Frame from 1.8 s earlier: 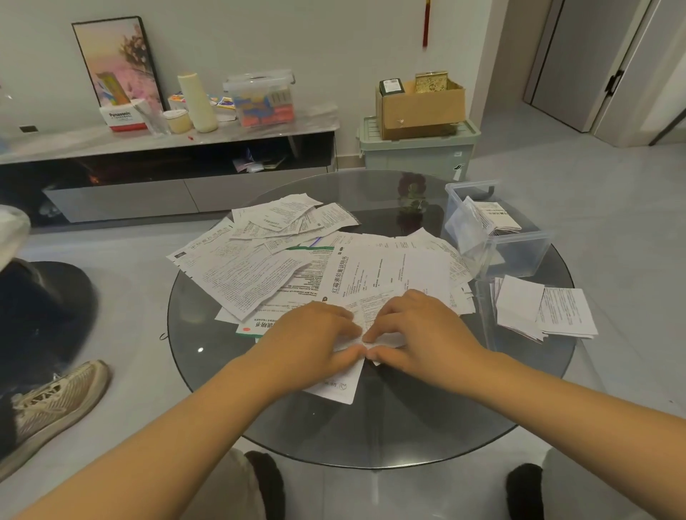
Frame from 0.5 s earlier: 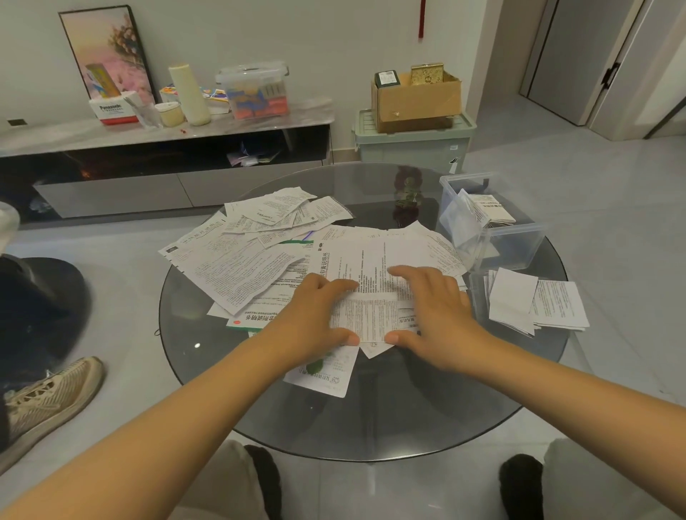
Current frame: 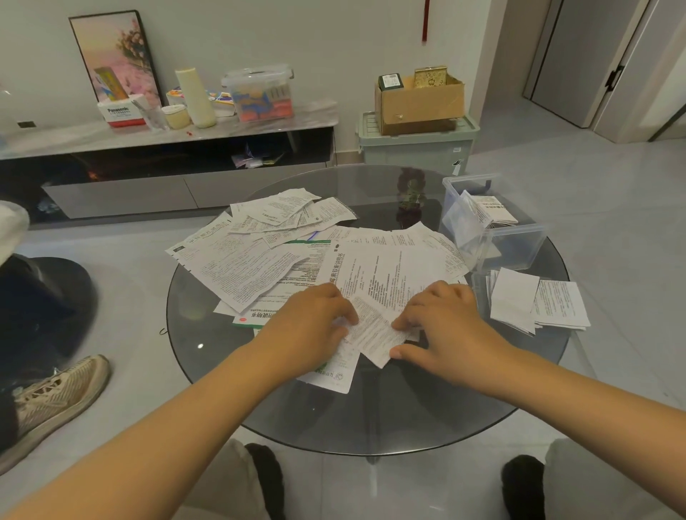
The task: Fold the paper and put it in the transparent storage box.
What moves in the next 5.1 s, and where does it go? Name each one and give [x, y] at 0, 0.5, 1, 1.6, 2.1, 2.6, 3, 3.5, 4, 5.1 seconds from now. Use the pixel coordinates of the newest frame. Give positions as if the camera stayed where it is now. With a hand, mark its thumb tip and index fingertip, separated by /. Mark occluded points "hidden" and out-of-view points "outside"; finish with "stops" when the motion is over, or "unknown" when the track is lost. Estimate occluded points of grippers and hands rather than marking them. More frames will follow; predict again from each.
small printed leaflet: [373, 330] [367, 331] [363, 321] [367, 331] [410, 359] [422, 380] stops
white leaflet with bold heading: [388, 273] [388, 273] [388, 273] [388, 273] [388, 273] [388, 273] [390, 268] [399, 279] [354, 274] [358, 287]
left hand: [350, 323]/[361, 313] [388, 368]/[373, 328] [360, 334]/[366, 301] [357, 332]/[368, 305] [400, 359]/[403, 333] [402, 316]/[389, 309] [412, 306]/[414, 286] [376, 295]/[386, 294] [337, 291]/[324, 271] [349, 297]/[349, 301]
right hand: [379, 341]/[379, 310] [379, 331]/[380, 333] [364, 332]/[360, 293] [372, 324]/[364, 302] [405, 340]/[399, 324] [409, 323]/[399, 310] [411, 296]/[401, 282] [413, 286]/[421, 290] [374, 279]/[364, 220] [376, 293]/[380, 295]

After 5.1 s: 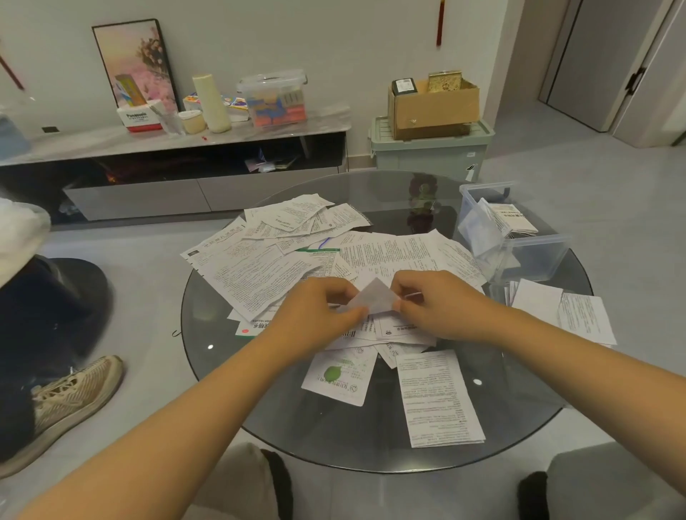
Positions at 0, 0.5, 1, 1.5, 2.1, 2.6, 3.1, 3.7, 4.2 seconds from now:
small printed leaflet: [439, 398] [439, 398] [439, 398] [439, 398] [439, 398] [439, 398] [449, 411] [420, 382] [423, 386]
white leaflet with bold heading: [374, 297] [388, 302] [390, 310] [386, 304] [386, 303] [450, 346] [453, 362] [456, 363] [444, 368]
left hand: [364, 307]/[364, 311] [389, 313]/[376, 259] [373, 307]/[373, 300] [384, 307]/[370, 311] [391, 316]/[378, 307] [438, 389]/[416, 337] [436, 432]/[434, 388] [423, 388]/[416, 349] [425, 345]/[418, 375]
right hand: [391, 302]/[396, 305] [396, 311]/[382, 263] [406, 324]/[386, 296] [393, 280]/[392, 285] [391, 297]/[395, 290] [460, 336]/[468, 337] [464, 351]/[467, 352] [463, 338]/[460, 338] [440, 355]/[445, 341]

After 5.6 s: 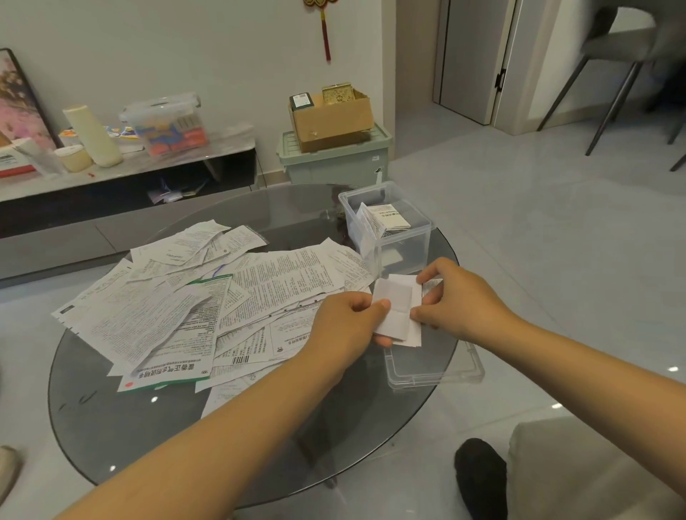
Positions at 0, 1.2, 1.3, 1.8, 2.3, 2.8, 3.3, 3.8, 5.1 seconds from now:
small printed leaflet: [390, 313] [333, 300] [333, 302] [327, 302] [340, 303] [351, 298] [358, 292] [365, 291] [368, 300]
white leaflet with bold heading: [393, 306] [331, 293] [329, 296] [324, 297] [338, 292] [348, 290] [355, 287] [361, 281] [366, 294]
folded blank white paper: [411, 316] [374, 293] [376, 289] [359, 305] [362, 305] [355, 300] [356, 290] [362, 296] [370, 303]
left hand: [386, 295]/[391, 309] [323, 295]/[332, 293] [322, 297]/[330, 297] [322, 296]/[329, 296] [341, 294]/[346, 299] [342, 293]/[354, 283] [343, 288]/[356, 272] [350, 286]/[368, 272] [362, 307]/[369, 303]
right hand: [407, 312]/[416, 281] [376, 291]/[376, 281] [379, 289]/[375, 282] [375, 286]/[356, 288] [367, 295]/[364, 271] [364, 287]/[379, 293] [369, 286]/[384, 300] [362, 295]/[376, 286] [416, 309]/[416, 265]

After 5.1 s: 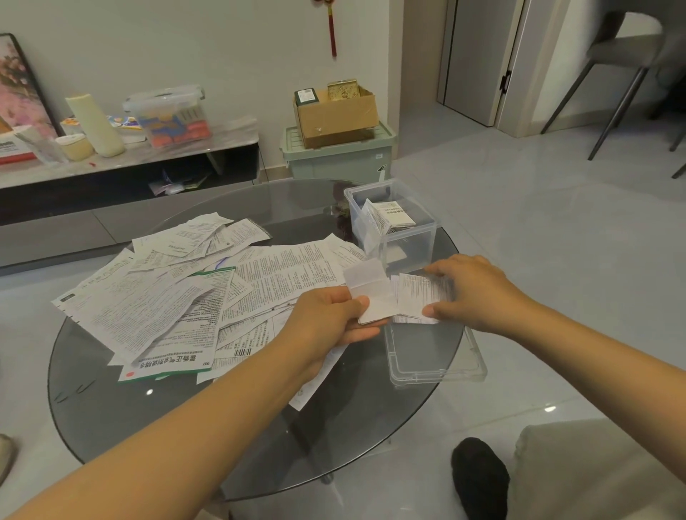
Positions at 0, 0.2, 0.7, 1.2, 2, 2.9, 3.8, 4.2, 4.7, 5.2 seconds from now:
small printed leaflet: [372, 296] [378, 295] [361, 285] [339, 284] [356, 298] hidden hidden hidden hidden hidden
white leaflet with bold heading: [371, 289] [377, 290] [360, 279] [336, 278] [351, 289] hidden hidden hidden hidden hidden
folded blank white paper: [375, 298] [381, 297] [365, 287] [343, 286] hidden hidden hidden hidden hidden hidden
folded paper with printed text: [421, 297] [429, 296] [420, 288] [389, 285] [378, 279] [374, 287] [388, 296] [389, 292] [373, 254] [385, 183]
small stack of folded white papers: hidden hidden hidden hidden hidden [414, 298] [408, 294] [415, 299] [386, 259] [392, 186]
left hand: [366, 303]/[373, 298] [370, 303]/[377, 299] [357, 294]/[366, 292] [335, 291]/[342, 296] [358, 304]/[370, 298] [367, 293]/[382, 294] [378, 292]/[382, 289] [380, 293]/[386, 292] [360, 256]/[371, 248] [372, 205]/[394, 196]
right hand: [420, 307]/[421, 262] [416, 311]/[423, 265] [423, 276]/[415, 275] [407, 270]/[391, 284] [391, 283]/[397, 289] [398, 284]/[400, 279] [401, 275]/[400, 272] [400, 261]/[385, 257] [375, 260]/[374, 244] [398, 186]/[390, 189]

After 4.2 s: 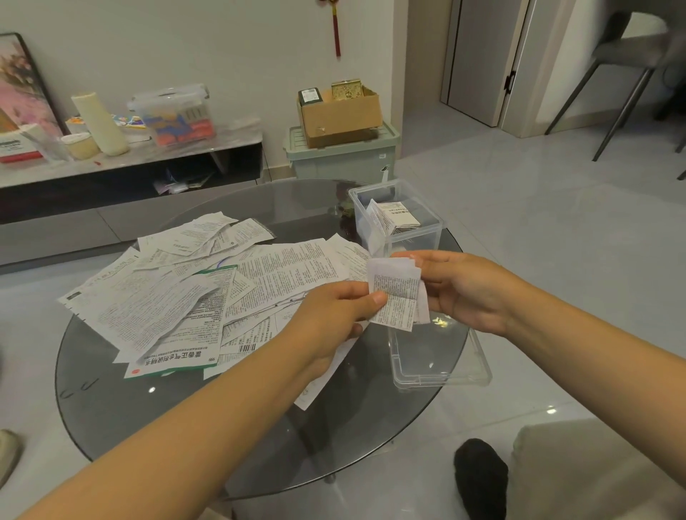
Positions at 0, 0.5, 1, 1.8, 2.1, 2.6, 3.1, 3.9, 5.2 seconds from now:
folded paper with printed text: [393, 293] [377, 255] [390, 187] [412, 192] [385, 199] [384, 205] [388, 200] [387, 208] [387, 208]
small stack of folded white papers: [419, 300] [390, 260] [397, 188] [415, 190] [387, 196] [386, 200] [390, 195] [391, 203] [391, 203]
densely printed leaflet: [282, 272] [282, 272] [282, 272] [282, 272] [282, 272] [282, 272] [282, 272] [281, 269] [303, 303]
left hand: [384, 293]/[391, 293] [364, 257]/[375, 249] [377, 206]/[399, 197] [382, 216]/[380, 236] [374, 204]/[380, 231] [356, 215]/[373, 207] [361, 205]/[374, 188] [294, 305]/[285, 267] [290, 327]/[305, 320]
right hand: [404, 262]/[389, 258] [380, 261]/[378, 245] [403, 187]/[394, 190] [425, 199]/[420, 204] [401, 209]/[402, 207] [392, 208]/[388, 202] [404, 190]/[395, 200] [318, 287]/[312, 264] [293, 316]/[286, 297]

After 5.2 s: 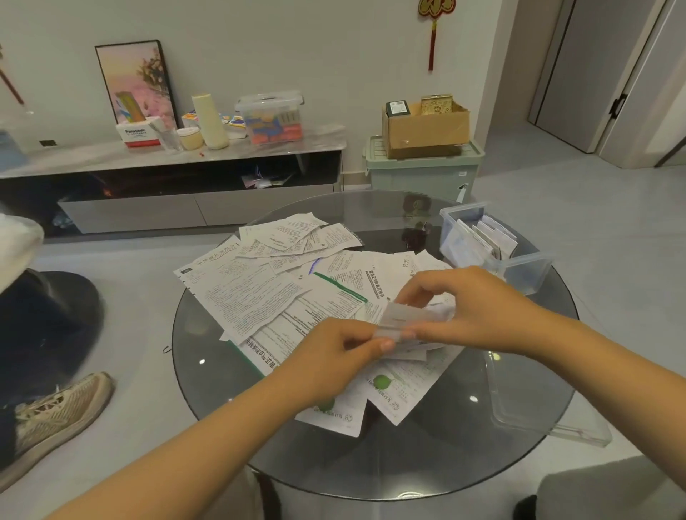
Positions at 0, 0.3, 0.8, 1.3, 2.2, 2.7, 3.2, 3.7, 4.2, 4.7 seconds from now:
densely printed leaflet: [413, 319] [375, 308] [388, 271] [377, 245] [382, 318] [381, 318] [390, 316] [430, 337] [426, 332] [413, 342]
left hand: [393, 340]/[409, 336] [348, 307]/[373, 306] [350, 275]/[366, 282] [330, 254]/[347, 266] [363, 319]/[334, 275] [377, 350]/[392, 342] [390, 353]/[407, 318] [401, 347]/[413, 333] [411, 377]/[411, 356] [414, 337]/[386, 360]
right hand: [400, 330]/[394, 310] [418, 325]/[410, 317] [427, 236]/[427, 247] [418, 255]/[423, 270] [416, 322]/[422, 304] [414, 322]/[411, 319] [421, 313]/[416, 315] [461, 325]/[455, 329] [430, 356]/[424, 324] [430, 359]/[446, 362]

